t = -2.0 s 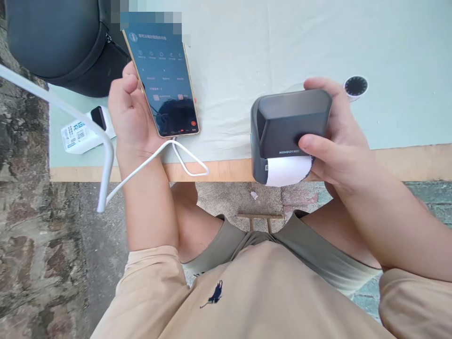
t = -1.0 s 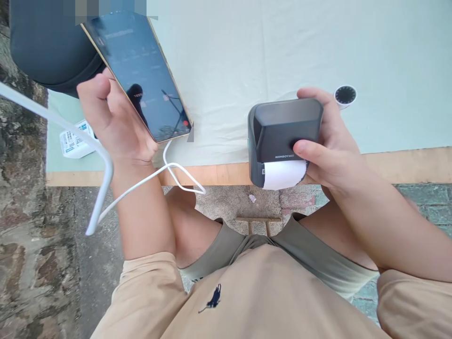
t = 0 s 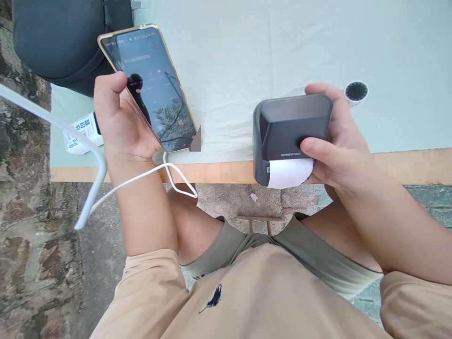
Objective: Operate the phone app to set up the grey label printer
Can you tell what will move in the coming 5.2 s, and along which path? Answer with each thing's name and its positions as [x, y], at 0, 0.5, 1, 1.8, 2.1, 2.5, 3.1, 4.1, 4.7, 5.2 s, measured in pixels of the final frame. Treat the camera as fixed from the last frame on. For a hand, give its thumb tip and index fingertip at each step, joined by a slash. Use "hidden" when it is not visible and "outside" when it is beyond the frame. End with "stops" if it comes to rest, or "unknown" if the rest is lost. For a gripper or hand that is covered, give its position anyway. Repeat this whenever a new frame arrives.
smartphone in a gold-edged case: [150, 87] [149, 89] [171, 98] [161, 100] [157, 96] [168, 108] [162, 108] stops
left hand: [105, 51]/[144, 48] [119, 57]/[150, 69] [101, 44]/[170, 67] [98, 46]/[164, 62] [101, 54]/[164, 60] [127, 59]/[174, 73] [128, 66]/[164, 82] [128, 59]/[164, 81] [134, 64]/[161, 76] [136, 64]/[165, 79]

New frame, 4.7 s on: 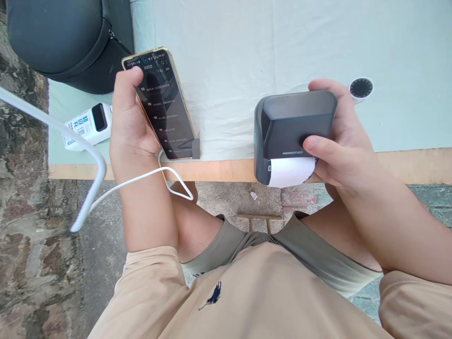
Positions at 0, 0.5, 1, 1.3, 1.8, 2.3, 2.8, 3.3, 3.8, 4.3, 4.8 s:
smartphone in a gold-edged case: [161, 104] [161, 104] [168, 105] [167, 105] [167, 105] [167, 106] [166, 105] [169, 106] stops
left hand: [133, 58]/[161, 71] [134, 57]/[164, 74] [142, 63]/[170, 67] [136, 67]/[174, 73] [139, 70]/[171, 66] [149, 80]/[163, 66] [156, 84]/[167, 80] [146, 74]/[164, 59] [147, 78]/[157, 58] [151, 80]/[161, 69] [148, 84]/[154, 73]

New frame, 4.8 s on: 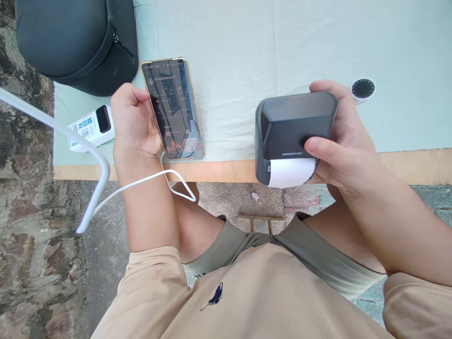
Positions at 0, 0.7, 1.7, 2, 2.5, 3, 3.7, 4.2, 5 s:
smartphone in a gold-edged case: [172, 108] [172, 108] [166, 104] [166, 104] [165, 104] [158, 100] stops
left hand: [151, 86]/[157, 76] [153, 81]/[164, 76] [139, 65]/[165, 64] [143, 70]/[157, 61] [141, 70]/[153, 62] [132, 67]/[151, 70] [124, 57]/[154, 61] [116, 48]/[149, 63] [125, 58]/[148, 68]

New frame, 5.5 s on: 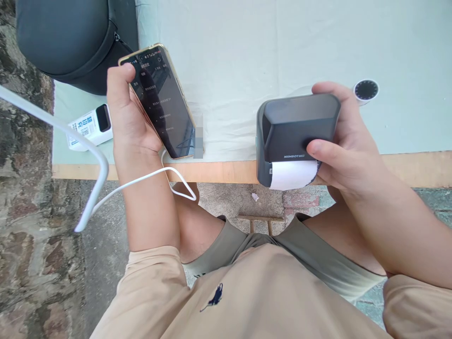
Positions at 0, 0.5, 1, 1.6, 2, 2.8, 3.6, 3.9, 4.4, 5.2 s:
left hand: [121, 53]/[155, 65] [103, 35]/[157, 67] [80, 31]/[159, 72] [92, 29]/[161, 71] [105, 35]/[163, 70] [132, 60]/[162, 69] [153, 92]/[151, 80] [135, 64]/[156, 67] [149, 77]/[152, 77] [133, 64]/[154, 69]

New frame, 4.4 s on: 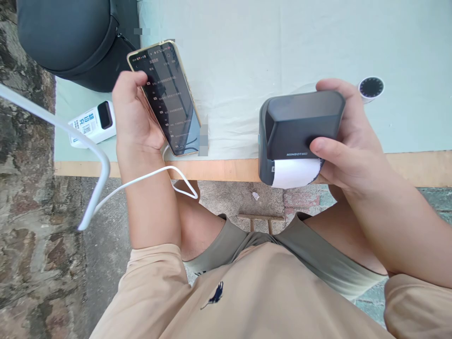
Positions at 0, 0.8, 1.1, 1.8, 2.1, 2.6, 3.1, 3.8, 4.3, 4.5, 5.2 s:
smartphone in a gold-edged case: [165, 97] [163, 96] [165, 97] [167, 96] [169, 92] stops
left hand: [151, 74]/[155, 73] [135, 59]/[156, 65] [121, 46]/[163, 65] [111, 37]/[149, 58] [111, 43]/[148, 67] [155, 89]/[154, 61] [169, 104]/[159, 55] [170, 100]/[160, 56] [168, 98]/[162, 58] [173, 106]/[162, 55] [150, 62]/[157, 59]

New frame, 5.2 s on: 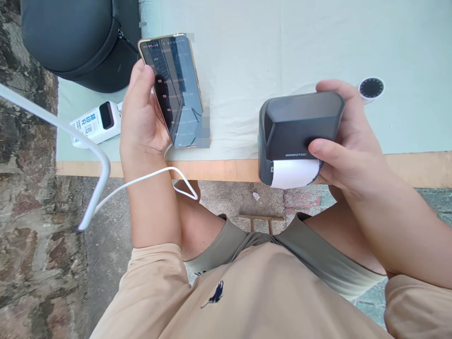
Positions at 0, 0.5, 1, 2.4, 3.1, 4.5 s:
left hand: [151, 63]/[158, 60] [158, 73]/[157, 60] [167, 103]/[160, 61] [148, 61]/[154, 63] [132, 52]/[161, 63] [142, 78]/[148, 67]

